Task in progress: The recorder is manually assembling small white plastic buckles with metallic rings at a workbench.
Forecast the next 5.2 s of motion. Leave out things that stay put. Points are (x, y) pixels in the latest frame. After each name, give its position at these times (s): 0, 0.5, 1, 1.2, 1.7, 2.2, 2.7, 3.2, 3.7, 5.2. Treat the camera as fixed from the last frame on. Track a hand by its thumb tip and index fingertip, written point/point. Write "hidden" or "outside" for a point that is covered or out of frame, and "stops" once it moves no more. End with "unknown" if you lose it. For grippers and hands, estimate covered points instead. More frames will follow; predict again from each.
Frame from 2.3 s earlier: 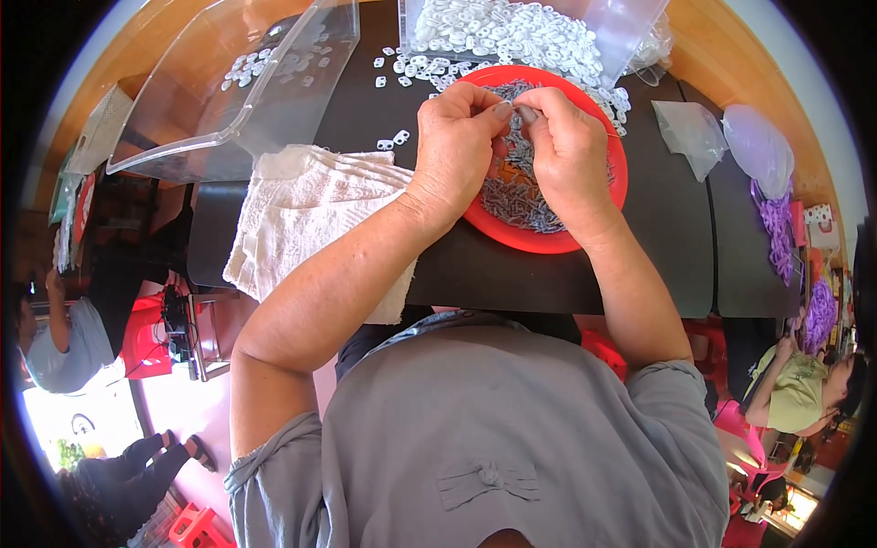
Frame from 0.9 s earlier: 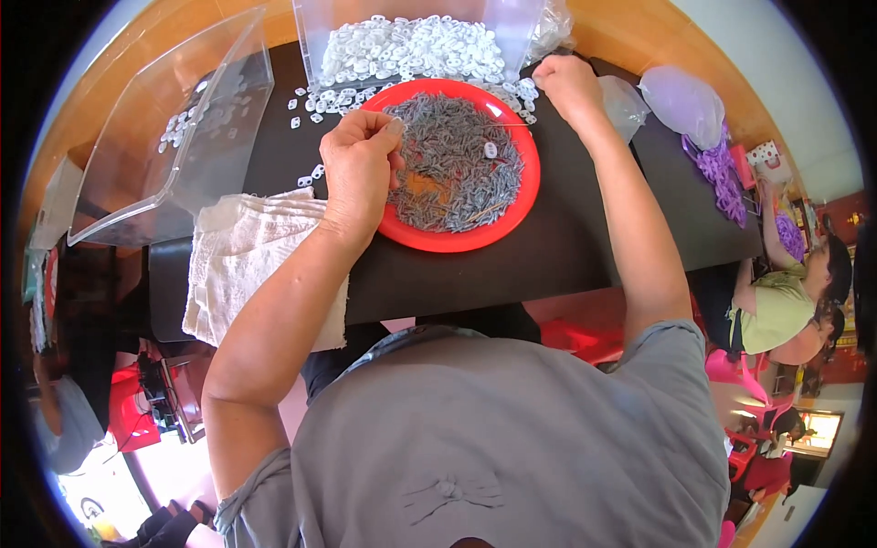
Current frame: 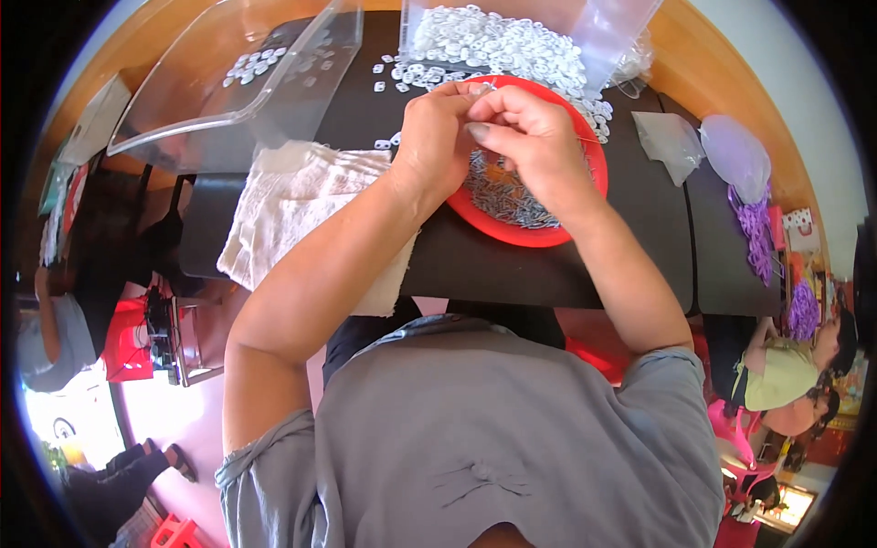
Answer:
white plastic buckle: (488, 88) (481, 75) (486, 85) (498, 89) (504, 96) (512, 95) (532, 125) (528, 125) (520, 122) (512, 105)
white plastic buckle: (534, 115) (458, 132) (470, 132) (531, 92) (525, 91) (522, 90) (529, 115) (525, 118) (517, 118) (510, 99)
left hand: (477, 88)/(486, 89) (468, 76)/(483, 81) (473, 84)/(483, 89) (490, 87)/(499, 95) (500, 95)/(501, 103) (515, 98)/(511, 101) (540, 136)/(536, 106) (539, 139)/(530, 111) (538, 142)/(525, 111) (531, 115)/(508, 87)
right hand: (485, 125)/(476, 121) (468, 132)/(457, 121) (480, 134)/(472, 130) (538, 92)/(527, 93) (538, 91)/(525, 92) (538, 93)/(525, 97) (548, 103)/(531, 114) (542, 108)/(530, 129) (538, 106)/(526, 125) (545, 98)/(532, 112)

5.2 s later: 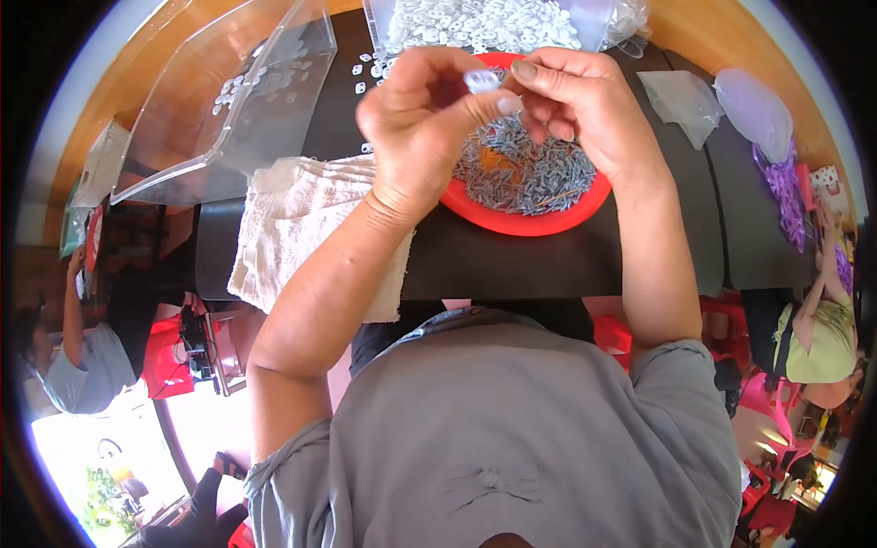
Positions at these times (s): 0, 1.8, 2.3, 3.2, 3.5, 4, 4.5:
left hand: (504, 92)/(471, 67) (405, 118)/(402, 111) (473, 101)/(482, 113) (491, 96)/(490, 97) (493, 102)/(495, 101) (484, 101)/(486, 102) (475, 105)/(475, 110)
right hand: (520, 69)/(511, 88) (523, 106)/(500, 87) (515, 96)/(492, 57) (512, 75)/(504, 84) (507, 78)/(505, 94) (503, 85)/(498, 98) (500, 95)/(503, 104)

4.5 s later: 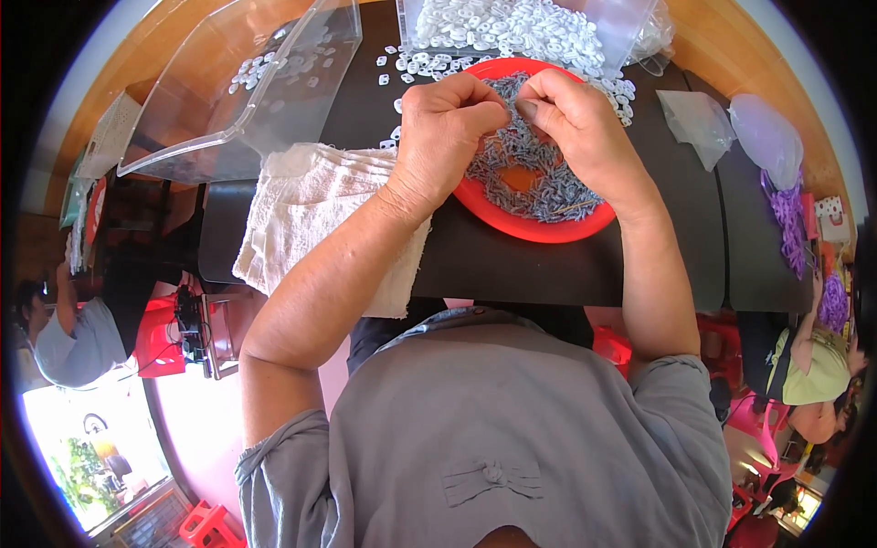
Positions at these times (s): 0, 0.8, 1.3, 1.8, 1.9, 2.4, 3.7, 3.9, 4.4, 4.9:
white plastic buckle: (396, 133) hidden hidden hidden hidden hidden (513, 82) (502, 89) stops
left hand: (501, 110)/(500, 114) (496, 101)/(502, 116) (451, 83)/(454, 92) (402, 133)/(388, 127) (401, 133)/(388, 128) (405, 132)/(390, 126) (508, 88)/(510, 92) (503, 91)/(502, 95) stops
right hand: (527, 103)/(528, 111) (528, 98)/(517, 84) (534, 97)/(527, 92) (530, 106)/(516, 98) (529, 106)/(517, 100) (520, 105)/(515, 102) (529, 82)/(520, 85) (526, 85)/(518, 85) stops

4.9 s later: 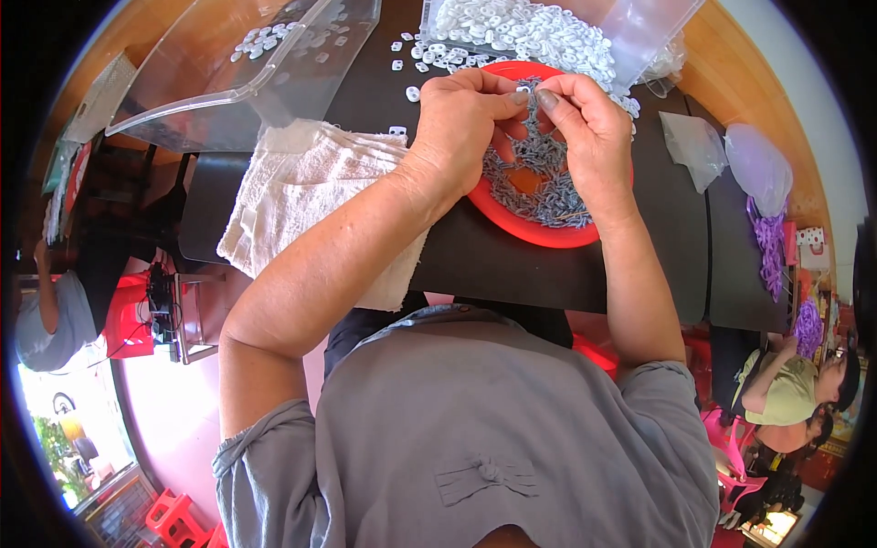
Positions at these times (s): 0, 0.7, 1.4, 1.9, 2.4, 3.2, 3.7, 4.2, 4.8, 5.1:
white plastic buckle: (523, 90) (524, 95) (518, 95) (518, 96) hidden hidden hidden hidden (505, 71) (501, 67)
left hand: (521, 94)/(521, 97) (526, 96)/(523, 99) (519, 98)/(517, 106) (524, 97)/(519, 108) (516, 105)/(511, 114) (537, 136)/(531, 132) (543, 147)/(540, 143) (539, 122)/(538, 123) (492, 69)/(513, 75) (483, 65)/(502, 70)
right hand: (544, 94)/(540, 93) (543, 94)/(542, 93) (541, 99)/(536, 94) (548, 99)/(538, 90) (542, 114)/(530, 98) (510, 63)/(497, 52) (423, 106)/(424, 89) (456, 34)/(445, 19) (504, 123)/(490, 113) (495, 118)/(491, 105)

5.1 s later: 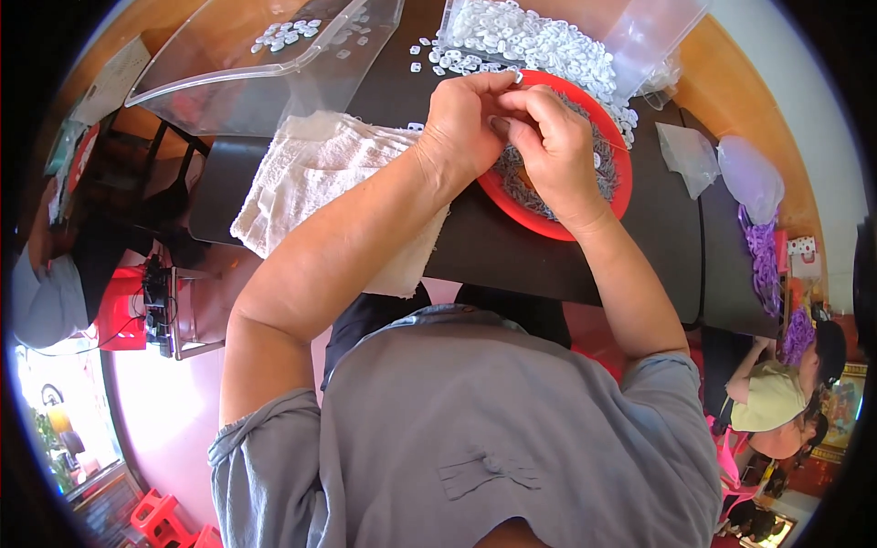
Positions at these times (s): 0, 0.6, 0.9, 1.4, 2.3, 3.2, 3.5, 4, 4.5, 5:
white plastic buckle: (515, 75) (525, 78) (536, 89) (539, 95) (559, 117) (558, 123) (565, 119) (563, 112) (553, 101) (541, 98)
white plastic buckle: hidden (554, 98) (563, 95) (557, 95) (568, 111) (565, 117) (572, 112) (571, 106) (568, 96) (587, 96)
left hand: (499, 73)/(516, 79) (513, 80)/(526, 88) (531, 90)/(535, 100) (536, 96)/(534, 107) (569, 132)/(567, 103) (573, 138)/(568, 113) (574, 134)/(570, 107) (574, 130)/(568, 99) (558, 105)/(550, 108) (542, 102)/(540, 111)
right hand: (509, 121)/(507, 108) (556, 103)/(549, 97) (567, 95)/(561, 92) (561, 98)/(553, 93) (578, 105)/(562, 120) (578, 111)/(564, 129) (585, 103)/(569, 123) (584, 100)/(569, 110) (575, 98)/(567, 101) (585, 96)/(576, 99)

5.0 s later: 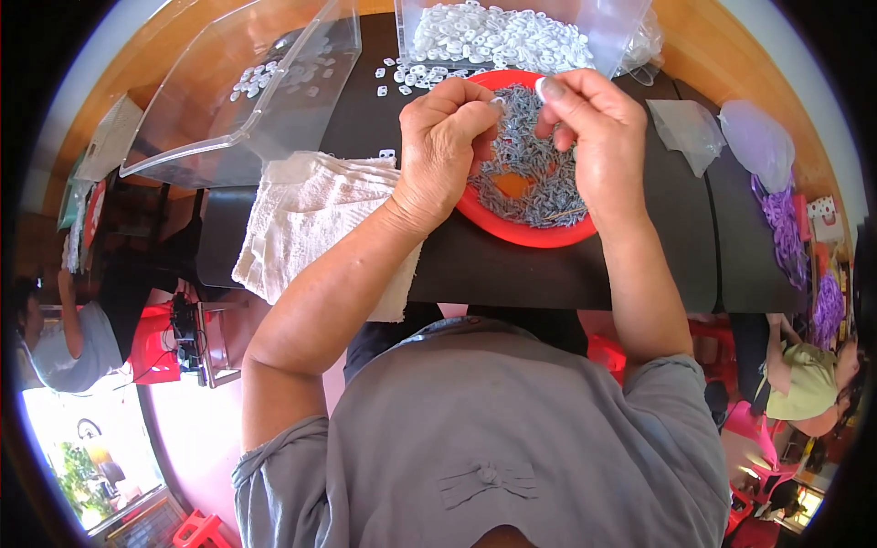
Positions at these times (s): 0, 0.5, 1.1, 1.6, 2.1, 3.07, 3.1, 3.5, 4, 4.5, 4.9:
white plastic buckle: (497, 101) (507, 98) (506, 96) (496, 101) (498, 92) (502, 94) (503, 93) (501, 95) (494, 87) (518, 108) (514, 116)
white plastic buckle: (541, 89) (527, 87) (519, 94) (521, 91) (522, 88) (512, 92) (513, 91) (511, 91) (505, 86) (522, 100) (515, 108)
left hand: (498, 105)/(500, 115) (504, 103)/(506, 113) (504, 98)/(506, 109) (497, 104)/(499, 114) (493, 96)/(495, 110) (495, 98)/(500, 112) (495, 98)/(501, 111) (500, 98)/(503, 108) (493, 91)/(495, 103) (532, 122)/(523, 96) (531, 130)/(522, 103)
right hand: (543, 89)/(536, 94) (532, 89)/(526, 88) (529, 98)/(533, 91) (512, 102)/(510, 101) (530, 89)/(522, 79) (523, 97)/(509, 77) (524, 96)/(510, 75) (525, 96)/(509, 81) (531, 84)/(514, 87) (539, 92)/(524, 106) (534, 97)/(514, 114)

